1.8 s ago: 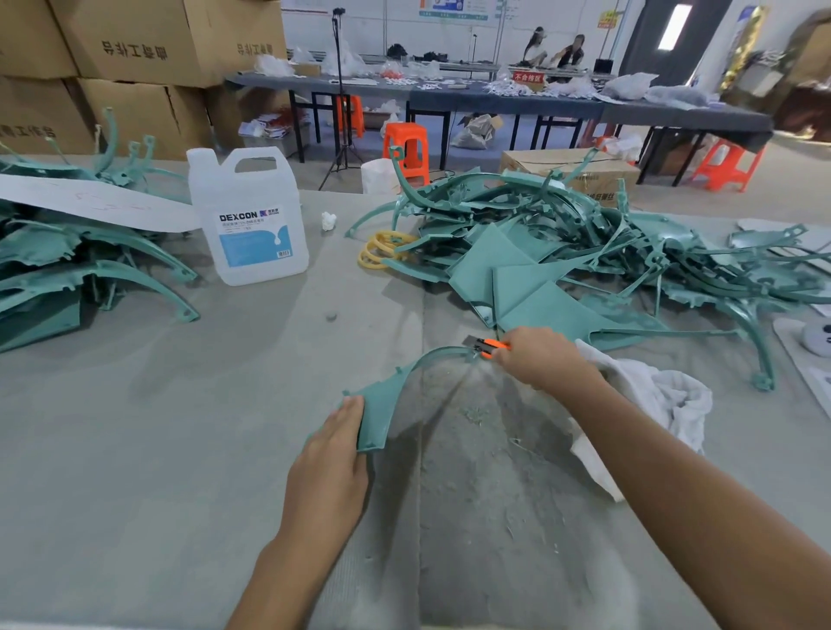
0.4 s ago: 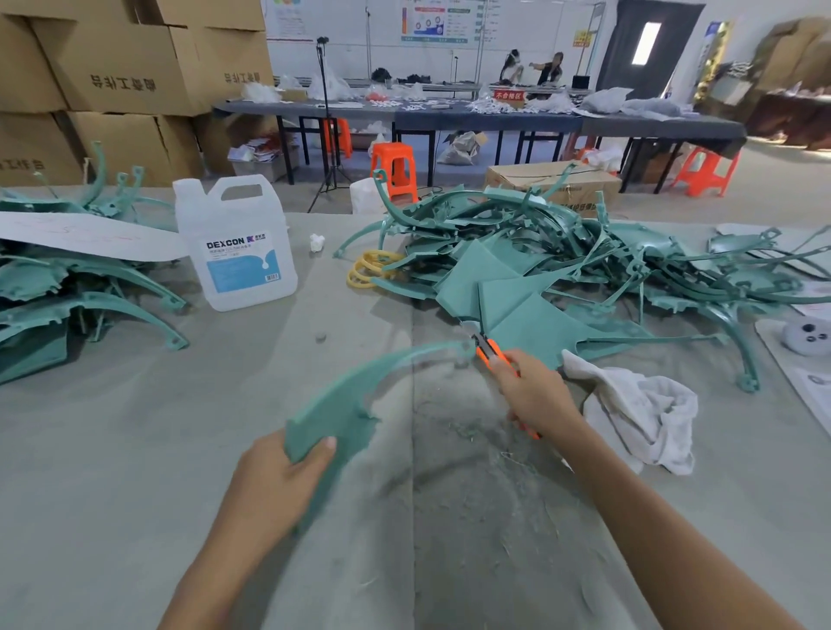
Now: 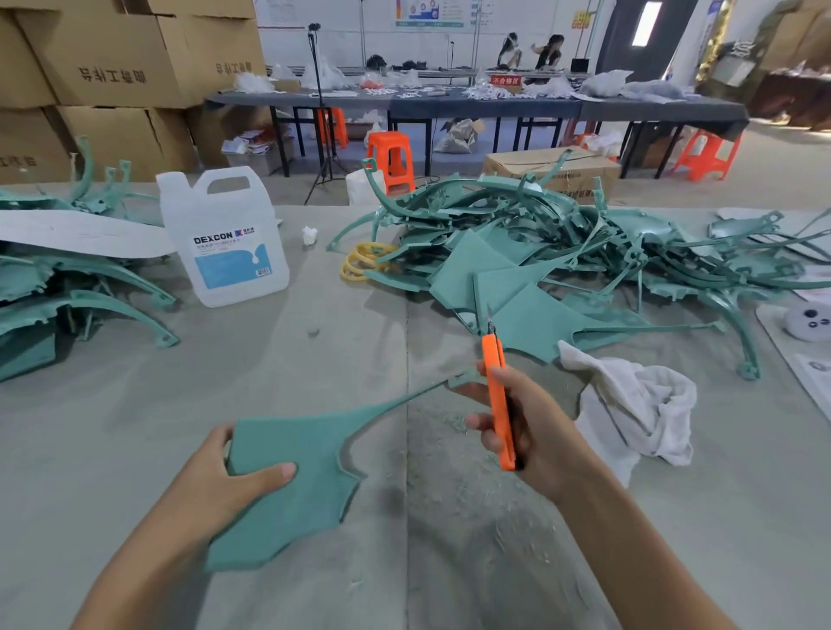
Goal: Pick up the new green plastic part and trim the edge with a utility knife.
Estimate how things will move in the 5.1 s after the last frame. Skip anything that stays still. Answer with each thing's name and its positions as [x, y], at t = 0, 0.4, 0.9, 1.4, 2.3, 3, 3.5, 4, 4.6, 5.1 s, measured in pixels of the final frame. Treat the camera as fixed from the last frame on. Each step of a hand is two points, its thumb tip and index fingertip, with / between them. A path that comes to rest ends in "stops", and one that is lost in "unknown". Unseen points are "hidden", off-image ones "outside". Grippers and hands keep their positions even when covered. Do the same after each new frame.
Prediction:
green plastic part with curved arm: [296, 481] [261, 481] [264, 472] [260, 484] [256, 484] [295, 475] [294, 434] [327, 348] [418, 289] [435, 298]
orange utility knife: [499, 396] [477, 410] [518, 439] [479, 456] [492, 443] [506, 423] [519, 411] [481, 445] [435, 452] [474, 449]
left hand: [296, 475]/[269, 439] [427, 431]/[409, 395] [439, 426]/[429, 457] [431, 408]/[434, 440] [427, 403]/[427, 437] [395, 523]/[404, 507] [401, 556]/[360, 514] [384, 427]/[370, 416] [402, 378]/[381, 380] [406, 385]/[381, 388]
right hand: [480, 372]/[465, 372] [447, 401]/[452, 392] [506, 443]/[505, 439] [471, 466]/[477, 460] [483, 447]/[488, 443] [483, 418]/[495, 405] [492, 400]/[496, 396] [458, 420]/[458, 428] [432, 462]/[439, 466] [469, 449]/[483, 463]

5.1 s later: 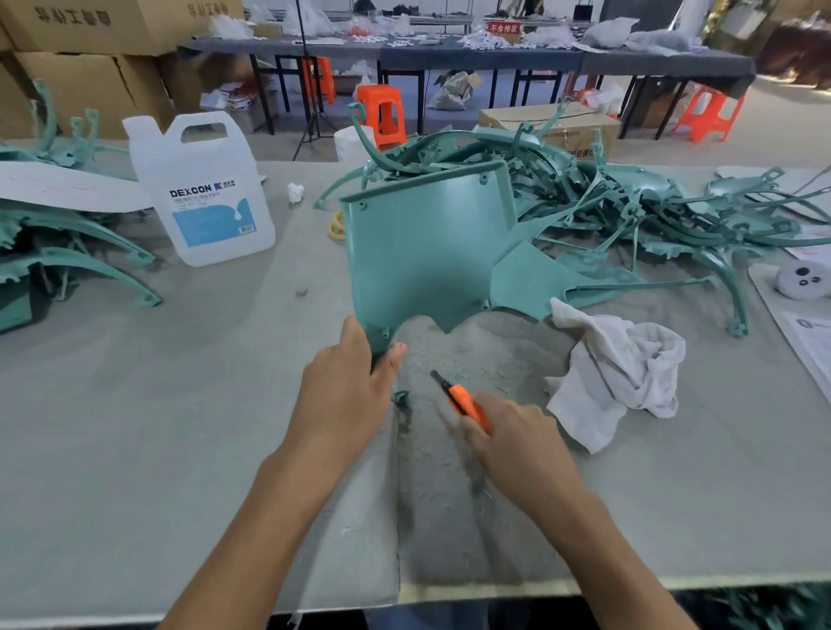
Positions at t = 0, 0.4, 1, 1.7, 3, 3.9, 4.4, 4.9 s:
green plastic part with curved arm: [426, 249] [430, 249] [387, 277] [384, 454] [418, 465] [382, 440] [394, 452] [384, 454]
orange utility knife: [465, 403] [436, 404] [497, 346] [500, 410] [490, 414] [467, 414] [504, 362] [468, 430]
left hand: [396, 339]/[370, 343] [400, 341]/[373, 341] [416, 359]/[402, 351] [369, 494]/[371, 467] [390, 536]/[405, 496] [347, 470]/[375, 451] [373, 485]/[382, 456] [395, 538]/[372, 450]
right hand: [460, 403]/[473, 416] [432, 416]/[446, 424] [433, 341]/[463, 307] [488, 427]/[488, 413] [488, 420]/[481, 403] [462, 425]/[451, 399] [502, 372]/[494, 348] [473, 437]/[454, 407]

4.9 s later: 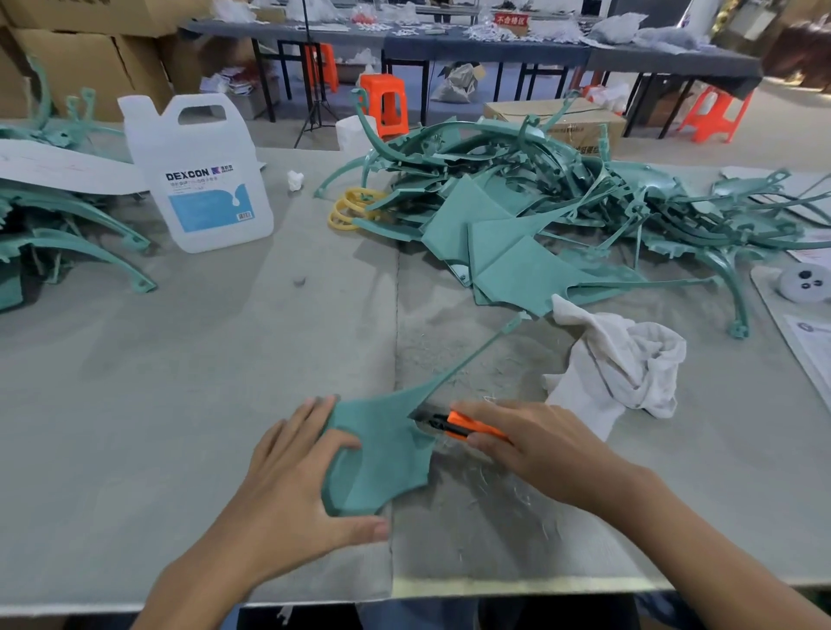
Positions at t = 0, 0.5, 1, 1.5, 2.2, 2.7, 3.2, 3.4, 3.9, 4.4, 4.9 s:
green plastic part with curved arm: [379, 448] [384, 420] [385, 414] [383, 406] [383, 406] [379, 404] [380, 400] [380, 401] [380, 401] [379, 383] [380, 381]
orange utility knife: [465, 426] [459, 401] [456, 376] [458, 398] [451, 389] [463, 387] [459, 375] [458, 384] [461, 392] [466, 394] [468, 388]
left hand: [388, 533]/[366, 444] [394, 469]/[365, 383] [394, 456]/[364, 377] [387, 447]/[368, 371] [386, 448]/[367, 371] [382, 449]/[370, 371] [377, 444]/[374, 368] [376, 442]/[372, 367] [378, 441]/[373, 367] [389, 418]/[358, 356] [389, 416]/[357, 356]
right hand: [469, 433]/[451, 402] [461, 410]/[449, 381] [481, 403]/[465, 358] [464, 406]/[449, 381] [455, 389]/[440, 385] [465, 390]/[460, 382] [462, 378]/[453, 368] [463, 387]/[453, 380] [466, 390]/[458, 388] [467, 402]/[462, 393] [468, 395]/[468, 388]

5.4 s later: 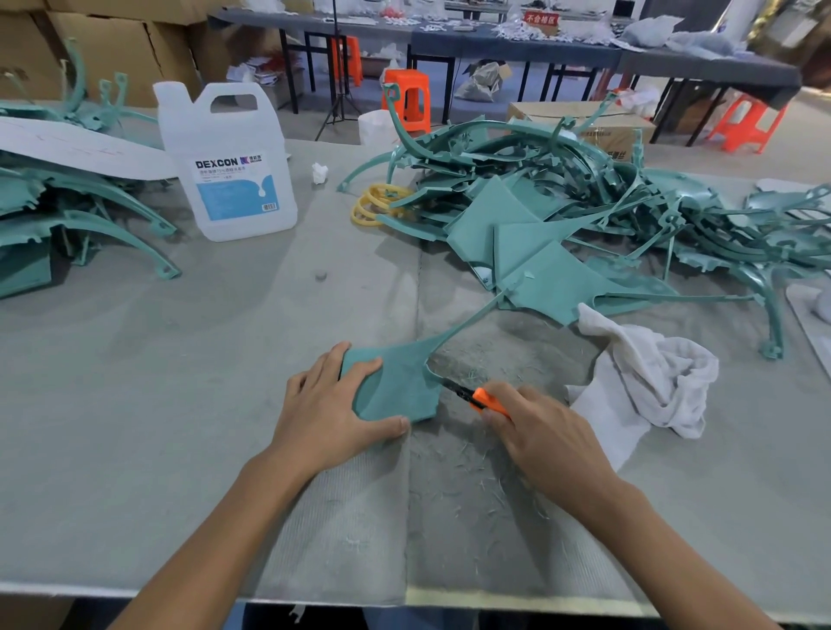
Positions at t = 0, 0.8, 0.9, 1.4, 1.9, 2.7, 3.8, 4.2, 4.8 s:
orange utility knife: [484, 399] [488, 397] [488, 397] [493, 394] [480, 416] [484, 411] [487, 391] [493, 393] [542, 432]
left hand: [407, 419]/[376, 354] [406, 417]/[376, 354] [407, 418]/[375, 354] [407, 418]/[376, 354] [406, 416]/[374, 353] [406, 418]/[374, 354] [406, 418]/[375, 353] [406, 416]/[373, 355] [382, 389]/[343, 349]
right hand: [485, 406]/[485, 397] [490, 406]/[485, 393] [490, 406]/[484, 394] [494, 401]/[490, 390] [481, 423]/[477, 412] [488, 419]/[485, 401] [489, 399]/[486, 387] [488, 398]/[490, 384] [611, 407]/[635, 352]

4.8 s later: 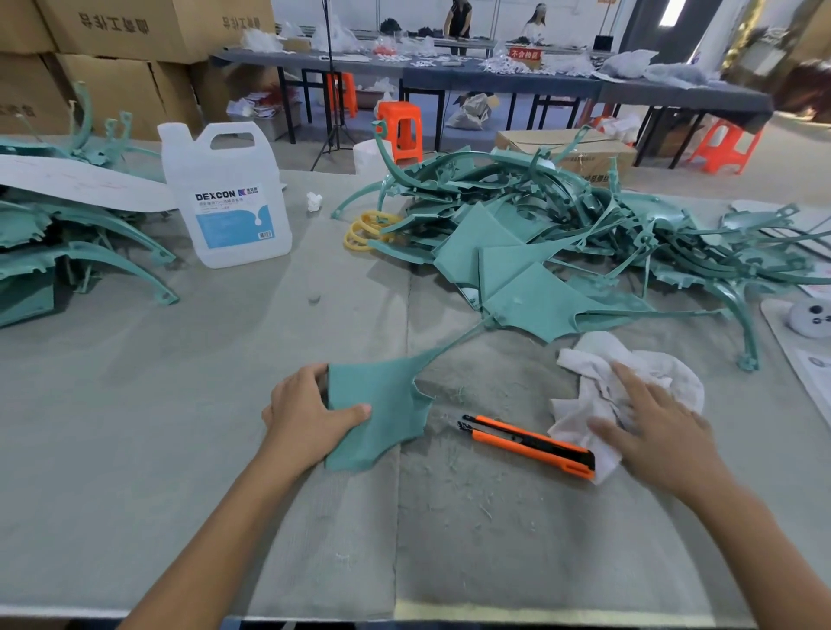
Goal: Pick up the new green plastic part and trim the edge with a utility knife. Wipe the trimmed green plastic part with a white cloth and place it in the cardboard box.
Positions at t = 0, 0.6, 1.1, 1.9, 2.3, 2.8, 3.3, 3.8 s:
green plastic part with curved arm: [377, 409] [370, 383] [396, 385] [375, 305] [349, 292] [404, 361] [391, 400] [394, 417]
white cloth: [621, 390] [661, 339] [451, 294] [369, 377] [426, 384] [490, 443] [434, 337] [435, 323]
left hand: [371, 407]/[335, 370] [336, 352]/[355, 347] [403, 401]/[421, 365] [330, 317]/[413, 339] [352, 321]/[357, 291] [377, 375]/[317, 314] [382, 356]/[397, 316] [362, 390]/[395, 370]
right hand: [594, 420]/[615, 366] [650, 343]/[658, 325] [433, 309]/[415, 307] [378, 360]/[369, 346] [440, 332]/[420, 347] [476, 324]/[444, 324] [451, 306]/[438, 298] [453, 310]/[447, 334]

